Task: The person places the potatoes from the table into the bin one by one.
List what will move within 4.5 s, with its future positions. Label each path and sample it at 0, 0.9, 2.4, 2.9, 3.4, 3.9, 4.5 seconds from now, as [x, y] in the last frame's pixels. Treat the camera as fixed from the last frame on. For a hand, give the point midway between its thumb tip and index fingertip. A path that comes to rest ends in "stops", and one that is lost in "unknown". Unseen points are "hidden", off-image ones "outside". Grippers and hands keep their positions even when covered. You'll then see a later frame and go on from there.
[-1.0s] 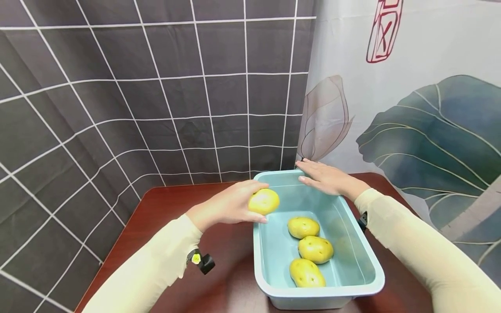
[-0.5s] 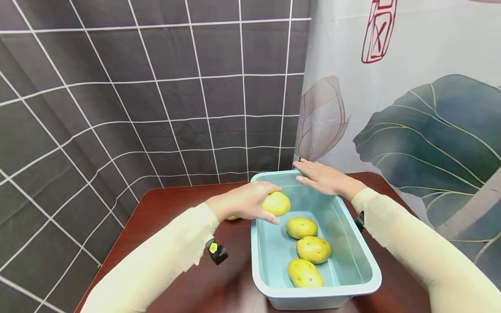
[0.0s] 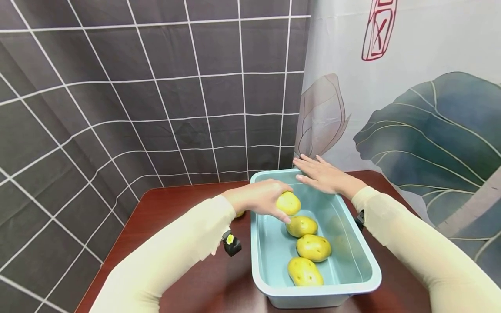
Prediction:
yellow potato: [287, 204] [309, 214] [296, 224] [278, 224] stops
left hand: [295, 208] [317, 217] [309, 224] [309, 221] [308, 217] [292, 200] [250, 185]

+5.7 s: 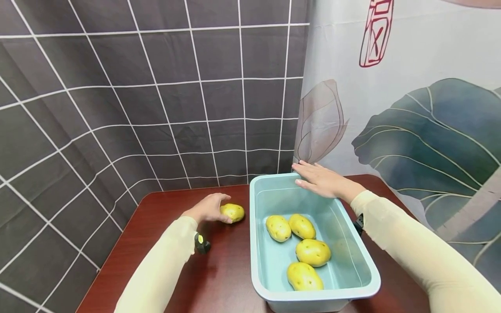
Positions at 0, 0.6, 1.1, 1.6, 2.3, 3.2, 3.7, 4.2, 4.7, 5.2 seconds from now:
yellow potato: [233, 212] [235, 212] [235, 212] [230, 217] [211, 229] [214, 228] [213, 225] [209, 225] [207, 224] [207, 218]
left hand: [234, 210] [240, 213] [239, 215] [232, 220] [218, 231] [224, 231] [222, 230] [222, 230] [221, 228] [219, 221]

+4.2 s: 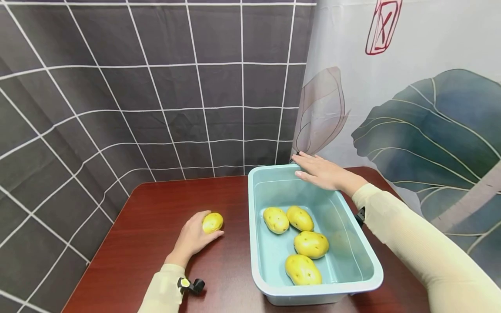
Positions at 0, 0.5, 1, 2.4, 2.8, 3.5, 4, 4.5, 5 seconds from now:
yellow potato: [212, 223] [211, 221] [209, 214] [237, 190] [258, 188] [278, 203] [293, 207] [304, 206] [307, 210]
left hand: [219, 223] [218, 221] [216, 213] [248, 191] [271, 190] [290, 207] [304, 210] [314, 209] [317, 211]

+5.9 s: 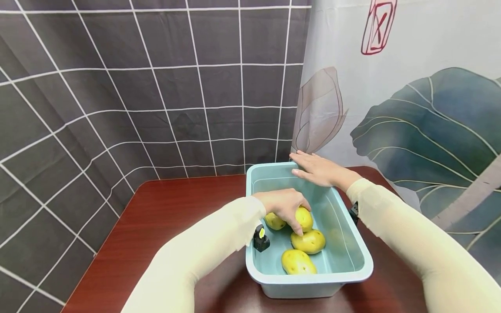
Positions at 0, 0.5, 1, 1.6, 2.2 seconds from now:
yellow potato: [302, 220] [304, 225] [285, 228] [278, 240] [278, 240]

